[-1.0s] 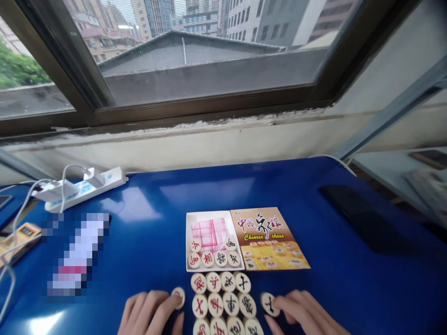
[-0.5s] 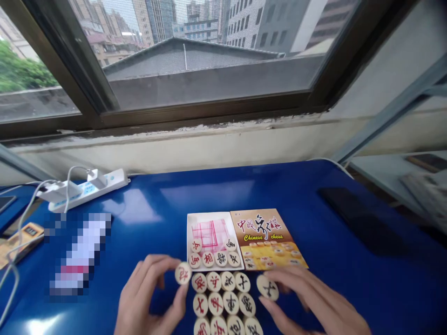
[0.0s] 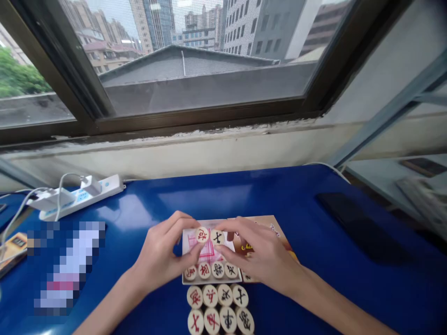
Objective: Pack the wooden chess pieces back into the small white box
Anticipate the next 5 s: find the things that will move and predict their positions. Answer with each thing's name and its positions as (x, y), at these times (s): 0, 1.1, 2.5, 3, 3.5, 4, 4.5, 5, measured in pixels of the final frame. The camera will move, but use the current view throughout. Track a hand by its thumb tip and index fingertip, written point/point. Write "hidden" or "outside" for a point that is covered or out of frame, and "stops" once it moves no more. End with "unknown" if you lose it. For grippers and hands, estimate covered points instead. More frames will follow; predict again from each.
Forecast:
wooden chess piece, red 炮: (202, 234) (204, 253) stops
wooden chess piece, black 士: (218, 237) (215, 253) stops
wooden chess piece, red 马: outside outside outside (199, 318) (199, 282) (199, 231) (205, 235) (192, 236)
wooden chess piece, black 卒: outside outside outside (245, 317) (233, 281) (216, 231) (218, 241) (218, 239)
left hand: (197, 239)/(199, 231) (200, 248)/(206, 244) unknown
right hand: (220, 245)/(217, 232) (218, 252)/(210, 253) unknown

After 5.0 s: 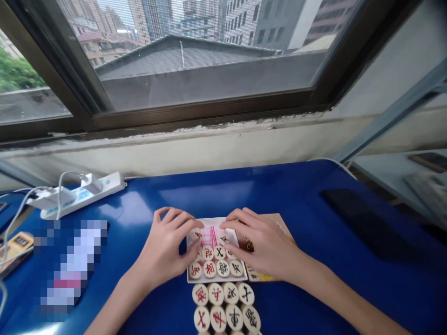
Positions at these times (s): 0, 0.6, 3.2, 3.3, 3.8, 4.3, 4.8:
wooden chess piece, red 士: hidden hidden (201, 273) (209, 248) (203, 228) (206, 238) (205, 239)
wooden chess piece, black 马: hidden hidden hidden (250, 255) (218, 227) (223, 237) (218, 238)
left hand: (197, 238)/(202, 231) (197, 233)/(200, 237) (194, 294)/(194, 281) (204, 267)/(206, 255) (203, 236)/(202, 229) stops
right hand: (227, 240)/(223, 233) (229, 242)/(223, 247) unknown

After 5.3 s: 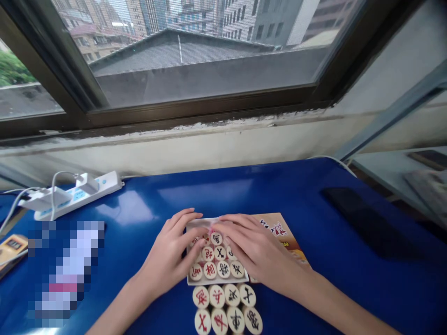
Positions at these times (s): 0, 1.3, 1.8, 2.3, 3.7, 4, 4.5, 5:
wooden chess piece, red 士: (203, 322) (203, 322) (194, 316) (183, 308) (206, 234) (206, 237) (205, 239) (196, 229)
wooden chess piece, black 象: (253, 320) (253, 320) (263, 314) (277, 306) (220, 232) (220, 236) (221, 236) (222, 227)

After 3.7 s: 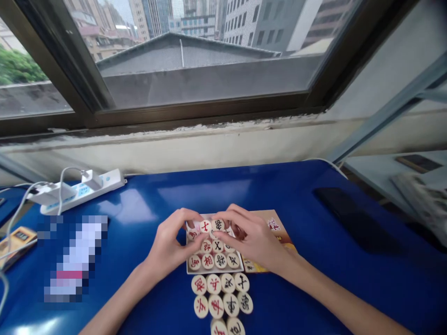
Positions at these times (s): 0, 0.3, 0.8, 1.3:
wooden chess piece, red 士: (205, 227) (205, 229) (204, 230) (196, 223)
left hand: (203, 232)/(202, 223) (204, 234)/(204, 225) (203, 236)/(205, 226) (195, 226)/(199, 219)
right hand: (217, 234)/(213, 221) (217, 237)/(214, 228) (217, 236)/(215, 227) (221, 225)/(218, 219)

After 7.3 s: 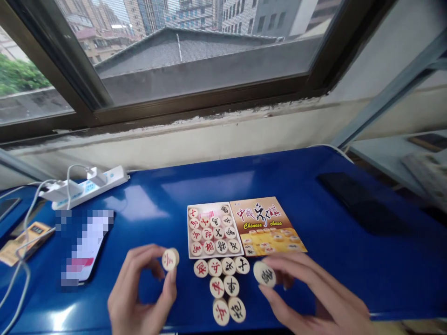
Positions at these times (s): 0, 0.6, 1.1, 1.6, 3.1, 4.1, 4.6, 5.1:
wooden chess piece, red 兵: (170, 259) (195, 212) (204, 215) (203, 216) (204, 211) stops
wooden chess piece, black 象: (265, 274) (218, 215) (217, 220) (217, 218) (214, 211) stops
left hand: (166, 264)/(166, 258) (195, 213)/(194, 206) (200, 218)/(201, 209) (200, 218)/(200, 210) (197, 212)/(201, 213) (198, 215)/(205, 212) (197, 214)/(202, 213) (195, 213)/(199, 211)
right hand: (266, 270)/(264, 259) (219, 216)/(216, 208) (216, 223)/(213, 211) (218, 221)/(212, 209) (223, 204)/(219, 208) (221, 210)/(214, 213) stops

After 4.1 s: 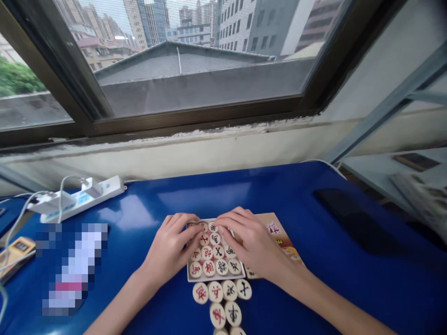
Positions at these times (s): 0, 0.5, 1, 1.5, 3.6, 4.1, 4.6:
wooden chess piece, red 相: (200, 292) (200, 292) (200, 292) (200, 292) hidden (210, 263) (194, 261)
wooden chess piece, black 士: (244, 289) (244, 289) (244, 289) (244, 289) (247, 292) (226, 264) (237, 261)
right hand: (221, 228)/(215, 231) (220, 230)/(212, 233) (220, 228)/(216, 233) (223, 228)/(214, 232) (259, 298)/(249, 297) (236, 267)/(234, 271) (245, 266)/(237, 255)

